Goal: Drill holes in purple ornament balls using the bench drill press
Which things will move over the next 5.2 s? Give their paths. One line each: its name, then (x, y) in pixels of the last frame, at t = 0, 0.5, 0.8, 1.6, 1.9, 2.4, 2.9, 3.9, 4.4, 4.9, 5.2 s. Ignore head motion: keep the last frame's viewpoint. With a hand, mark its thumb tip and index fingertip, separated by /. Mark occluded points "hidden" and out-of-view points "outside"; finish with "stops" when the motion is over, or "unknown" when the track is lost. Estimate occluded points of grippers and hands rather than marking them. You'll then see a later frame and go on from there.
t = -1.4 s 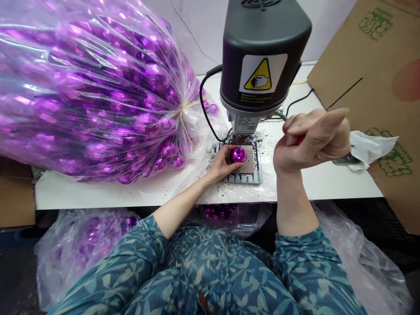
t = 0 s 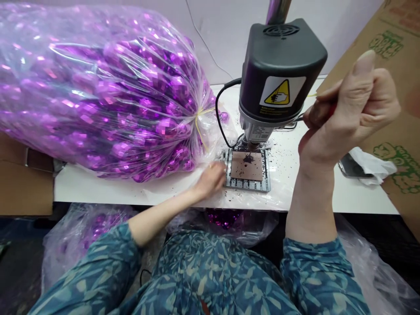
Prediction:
drill press feed lever with red grip: (316, 111) (318, 112) (318, 115) (315, 120) (315, 121) (311, 130) (303, 141) (316, 117) (315, 117) (316, 119) (315, 122)
purple faceted ornament ball: (224, 116) hidden hidden (236, 161) (245, 159) (249, 162) (248, 162) (240, 215) hidden hidden hidden
right hand: (374, 58)/(320, 103) (372, 61)/(316, 109) (376, 65)/(320, 107) (370, 74)/(317, 112) (369, 75)/(317, 114) (361, 94)/(311, 126) (343, 136)/(306, 150) (370, 67)/(320, 106) (374, 69)/(321, 109) (372, 75)/(318, 112) (372, 80)/(319, 115)

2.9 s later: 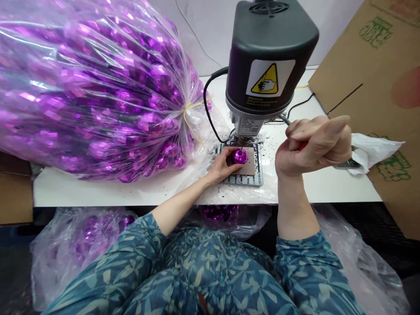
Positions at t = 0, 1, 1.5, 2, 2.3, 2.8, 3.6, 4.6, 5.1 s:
drill press feed lever with red grip: (293, 133) (306, 107) (306, 107) (306, 108) (305, 111) (305, 114) (306, 117) (294, 133) (287, 135)
purple faceted ornament ball: (240, 157) (232, 212) hidden hidden hidden hidden hidden hidden hidden
purple faceted ornament ball: hidden hidden hidden hidden (209, 151) (228, 160) (237, 156) stops
left hand: (245, 166)/(239, 150) (234, 218)/(237, 206) (210, 156)/(216, 154) (207, 143)/(208, 137) (209, 150)/(212, 142) (232, 161)/(228, 151) (242, 165)/(235, 150) (245, 165)/(239, 151) (245, 165)/(239, 151)
right hand: (334, 127)/(297, 142) (366, 45)/(311, 94) (370, 48)/(312, 98) (368, 55)/(308, 101) (368, 61)/(310, 104) (362, 66)/(305, 106) (362, 68)/(304, 108) (339, 129)/(292, 143) (326, 142)/(292, 151)

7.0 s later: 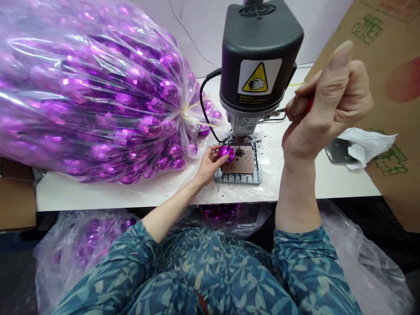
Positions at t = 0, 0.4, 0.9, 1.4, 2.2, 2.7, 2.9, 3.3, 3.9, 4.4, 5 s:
drill press feed lever with red grip: (297, 107) (297, 108) (292, 119) (287, 128) (289, 124) (296, 104) (297, 103) (297, 103) (296, 105) stops
purple faceted ornament ball: (227, 154) (235, 154) (238, 155) (239, 155) (238, 155) (231, 217) hidden hidden hidden hidden hidden
purple faceted ornament ball: (203, 129) (203, 129) (203, 129) (203, 129) (203, 129) (203, 129) (203, 129) (203, 126) (221, 158) (233, 153) (234, 154)
left hand: (231, 156)/(222, 147) (238, 161)/(230, 148) (245, 163)/(237, 150) (245, 163)/(236, 150) (246, 163)/(236, 150) (229, 226)/(236, 217) (213, 163)/(220, 157) (207, 132)/(212, 127) (218, 152)/(221, 151) (237, 161)/(229, 147) (239, 162)/(231, 148)
right hand: (351, 53)/(298, 97) (346, 59)/(297, 100) (346, 82)/(290, 119) (328, 122)/(289, 138) (323, 107)/(288, 132) (351, 40)/(299, 92) (353, 40)/(299, 92) (347, 47)/(298, 95) (345, 55)/(298, 98) stops

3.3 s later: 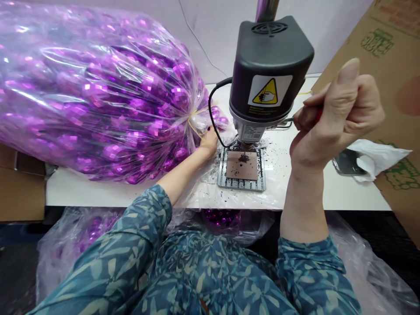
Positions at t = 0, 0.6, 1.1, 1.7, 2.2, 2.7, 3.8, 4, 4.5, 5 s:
drill press feed lever with red grip: (305, 116) (304, 119) (305, 121) (305, 122) (306, 122) (295, 139) (302, 122) stops
purple faceted ornament ball: (209, 131) (227, 165) (239, 160) (239, 161) (245, 162) (245, 162) (232, 224) hidden hidden hidden
purple faceted ornament ball: (197, 154) (197, 154) (197, 154) (197, 154) (197, 154) (197, 154) (197, 154) (197, 154) (211, 157) (225, 159)
left hand: (213, 137)/(217, 133) (223, 158)/(225, 156) (241, 167)/(234, 152) (243, 168)/(236, 154) (247, 167)/(242, 155) (247, 167)/(241, 155) (238, 234)/(238, 218) (216, 171)/(222, 169) (202, 153)/(208, 150) (220, 152)/(223, 151)
right hand: (355, 69)/(306, 109) (354, 76)/(306, 111) (354, 78)/(303, 111) (354, 78)/(305, 112) (353, 76)/(304, 114) (338, 131)/(295, 148) (353, 81)/(306, 117) (357, 80)/(307, 115) (355, 84)/(303, 117) (356, 85)/(305, 117)

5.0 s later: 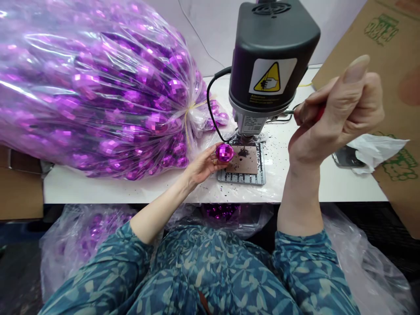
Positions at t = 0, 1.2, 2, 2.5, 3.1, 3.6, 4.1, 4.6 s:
drill press feed lever with red grip: (306, 112) (302, 123) (306, 111) (308, 103) (307, 107) (308, 109) stops
purple faceted ornament ball: (224, 153) (244, 156) (243, 155) hidden hidden hidden hidden hidden
purple faceted ornament ball: hidden hidden hidden hidden (215, 138) (223, 163) (229, 152) (233, 152)
left hand: (220, 146)/(223, 145) (247, 164)/(241, 149) (246, 165)/(239, 151) (218, 152)/(223, 149) (216, 144)/(214, 134) (227, 171)/(227, 164) (222, 144)/(225, 143) (227, 147)/(226, 143)
right hand: (367, 66)/(308, 106) (365, 89)/(300, 124) (356, 73)/(298, 114) (369, 43)/(309, 95) (368, 54)/(305, 100) (365, 61)/(307, 102) (365, 63)/(305, 104) (366, 66)/(306, 105)

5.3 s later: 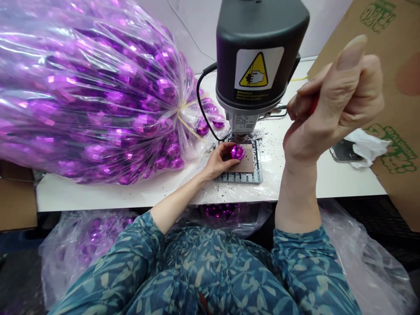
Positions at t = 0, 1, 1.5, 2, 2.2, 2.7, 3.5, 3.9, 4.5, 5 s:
drill press feed lever with red grip: (299, 106) (287, 130) (299, 105) (299, 105) (299, 104) (298, 106) (299, 108) (294, 120) (289, 126) (285, 128)
purple faceted ornament ball: (238, 153) (237, 155) (225, 169) (221, 216) hidden hidden hidden hidden hidden hidden
purple faceted ornament ball: hidden hidden hidden hidden (205, 124) (218, 153) (239, 153) stops
left hand: (241, 161)/(235, 145) (243, 164)/(237, 147) (233, 179)/(230, 165) (207, 131)/(211, 127) (210, 132)/(213, 125) (215, 150)/(220, 142) (242, 162)/(236, 145) stops
right hand: (361, 51)/(300, 100) (320, 137)/(288, 145) (365, 39)/(299, 96) (359, 48)/(298, 99) (359, 48)/(299, 99) (357, 56)/(298, 102) (358, 56)/(304, 103) (351, 90)/(290, 125) (330, 122)/(290, 136) (326, 123)/(287, 138)

